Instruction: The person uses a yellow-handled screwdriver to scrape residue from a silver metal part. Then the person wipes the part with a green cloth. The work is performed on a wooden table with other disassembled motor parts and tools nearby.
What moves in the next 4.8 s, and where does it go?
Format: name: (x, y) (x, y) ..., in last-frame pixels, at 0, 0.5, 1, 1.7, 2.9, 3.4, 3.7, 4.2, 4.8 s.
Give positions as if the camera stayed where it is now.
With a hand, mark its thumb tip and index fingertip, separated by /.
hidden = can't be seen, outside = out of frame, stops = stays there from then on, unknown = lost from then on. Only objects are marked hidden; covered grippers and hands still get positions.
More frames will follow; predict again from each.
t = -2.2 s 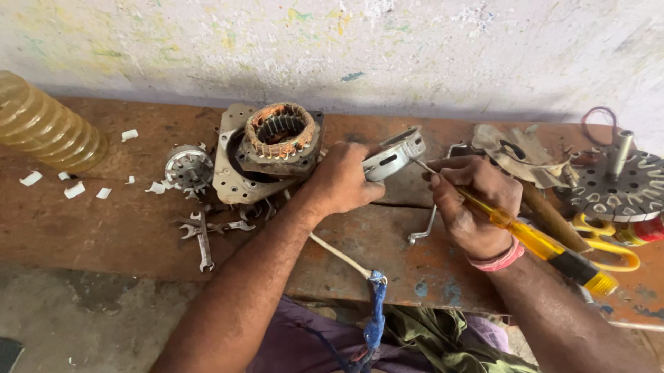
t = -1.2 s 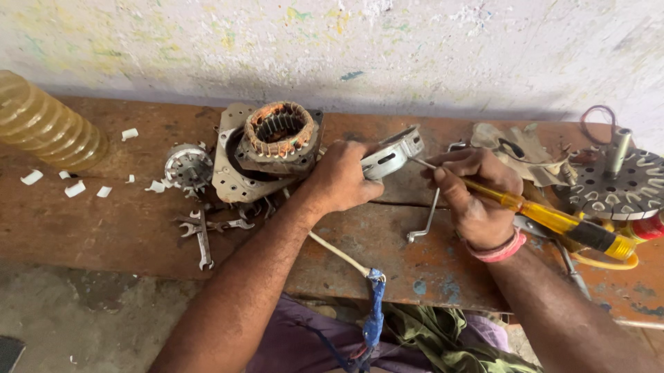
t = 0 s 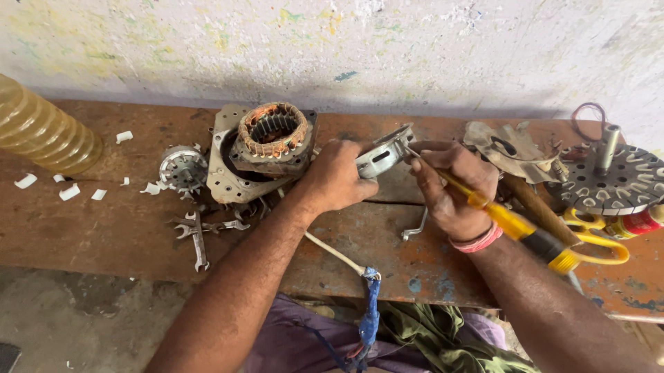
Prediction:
yellow-handled screwdriver: (496, 212) (491, 215) (504, 197) (473, 221) (484, 210) (505, 202) (506, 193) (521, 204) (515, 204)
right hand: (422, 160)/(431, 166) (412, 157)/(415, 166) (419, 148)/(429, 153) (413, 177)/(414, 180) (424, 156)/(429, 165) (432, 160)/(441, 164) (432, 155)/(440, 162) (428, 160)/(439, 167) (430, 163)/(437, 169)

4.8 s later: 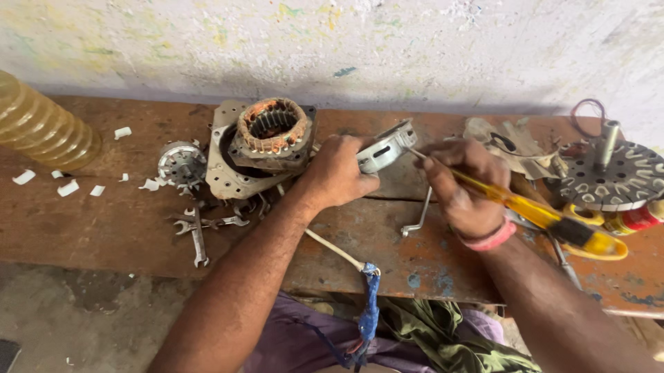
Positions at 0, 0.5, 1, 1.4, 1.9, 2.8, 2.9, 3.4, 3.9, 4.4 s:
silver metal motor end cover: (385, 148) (383, 151) (395, 158) (390, 160) (388, 149) (391, 147) (391, 146) (392, 138) stops
yellow-handled screwdriver: (514, 201) (548, 199) (534, 201) (445, 201) (460, 190) (498, 211) (496, 212) (514, 191) (499, 189) (493, 208)
left hand: (373, 178)/(370, 161) (376, 182)/(391, 150) (386, 188)/(391, 149) (388, 183)/(392, 140) (382, 178)/(377, 149) (389, 168)/(390, 129) (388, 170)/(388, 130) (388, 165)/(388, 124) stops
right hand: (429, 160)/(436, 166) (469, 145)/(471, 157) (477, 150)/(467, 146) (405, 174)/(423, 128) (422, 156)/(438, 122) (422, 172)/(428, 166) (426, 170)/(431, 167) (424, 145)/(423, 151) (423, 145)/(424, 150) (419, 146)/(418, 154)

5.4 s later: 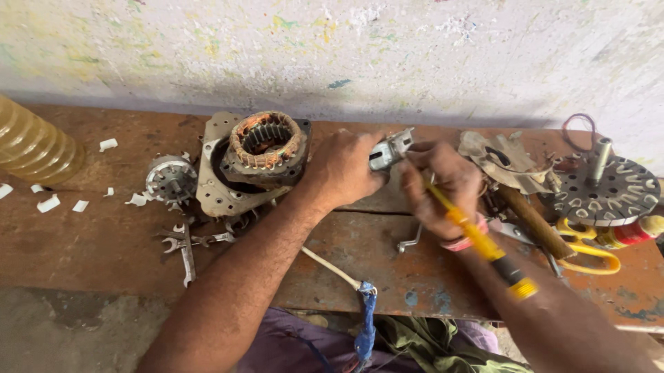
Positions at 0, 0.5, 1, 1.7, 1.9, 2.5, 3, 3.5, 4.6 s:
yellow-handled screwdriver: (466, 225) (474, 218) (476, 217) (475, 221) (484, 210) (487, 216) (498, 215) (503, 214) (488, 218)

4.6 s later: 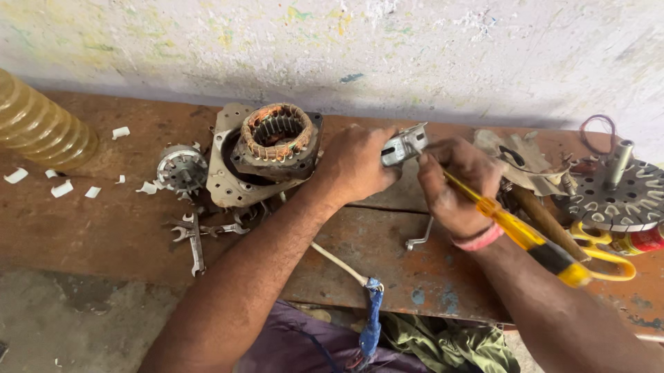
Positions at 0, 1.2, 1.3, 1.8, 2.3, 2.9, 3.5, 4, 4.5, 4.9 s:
silver metal motor end cover: (400, 146) (401, 147) (398, 144) (399, 147) (397, 151) (398, 160) (403, 143) (397, 153) stops
yellow-handled screwdriver: (499, 216) (503, 222) (495, 209) (510, 212) (553, 210) (515, 214) (463, 194) (554, 211) (500, 222) (489, 234)
left hand: (392, 170)/(393, 149) (391, 171)/(393, 139) (391, 170)/(392, 147) (393, 172)/(393, 145) (396, 175)/(396, 144) (391, 185)/(404, 153) (390, 173)/(371, 107) (406, 175)/(399, 138) (389, 175)/(388, 144) (388, 175)/(387, 147)
right hand: (428, 154)/(428, 163) (422, 156)/(424, 161) (425, 155)/(427, 159) (429, 161)/(428, 169) (476, 157)/(469, 172) (466, 143)/(455, 134) (426, 151)/(446, 112) (466, 152)/(448, 149) (427, 173)/(423, 167) (424, 180)/(422, 174)

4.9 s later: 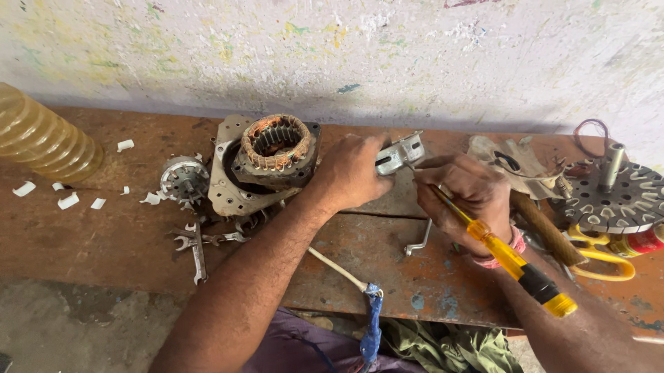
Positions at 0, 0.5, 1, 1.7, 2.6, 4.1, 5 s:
yellow-handled screwdriver: (487, 237) (483, 227) (497, 219) (497, 216) (464, 251) (462, 231) (464, 231)
right hand: (422, 184)/(420, 179) (420, 172)/(429, 180) (426, 183)/(427, 181) (420, 175)/(433, 177) (414, 176)/(420, 176) (405, 165)/(422, 180) (406, 166)/(418, 180)

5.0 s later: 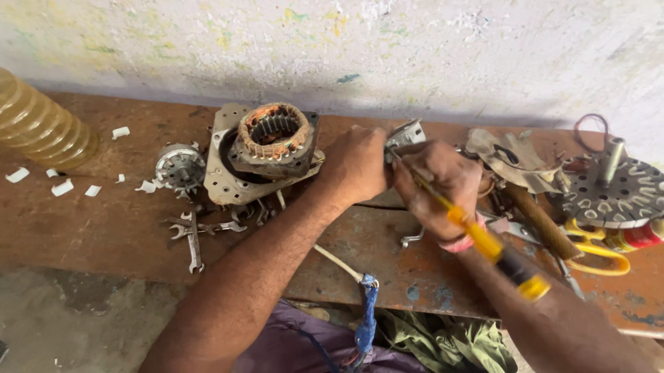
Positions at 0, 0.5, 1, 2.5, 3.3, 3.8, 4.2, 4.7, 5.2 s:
silver metal motor end cover: (400, 141) (401, 144) (402, 145) (399, 149) (387, 155) (404, 160) (401, 137) stops
yellow-handled screwdriver: (467, 225) (501, 207) (491, 225) (472, 211) (525, 230) (488, 229) (440, 199) (537, 198) (509, 189)
left hand: (393, 164)/(385, 149) (394, 165)/(389, 145) (392, 167)/(389, 147) (390, 170)/(390, 144) (382, 174)/(406, 164) (400, 184)/(399, 149) (402, 173)/(389, 113) (395, 164)/(383, 144) (411, 164)/(398, 142)
right hand: (410, 159)/(422, 173) (420, 152)/(432, 162) (420, 165)/(431, 170) (427, 152)/(433, 152) (460, 146)/(469, 151) (438, 161)/(441, 126) (426, 133)/(427, 98) (495, 135)/(462, 114) (434, 139)/(439, 138)

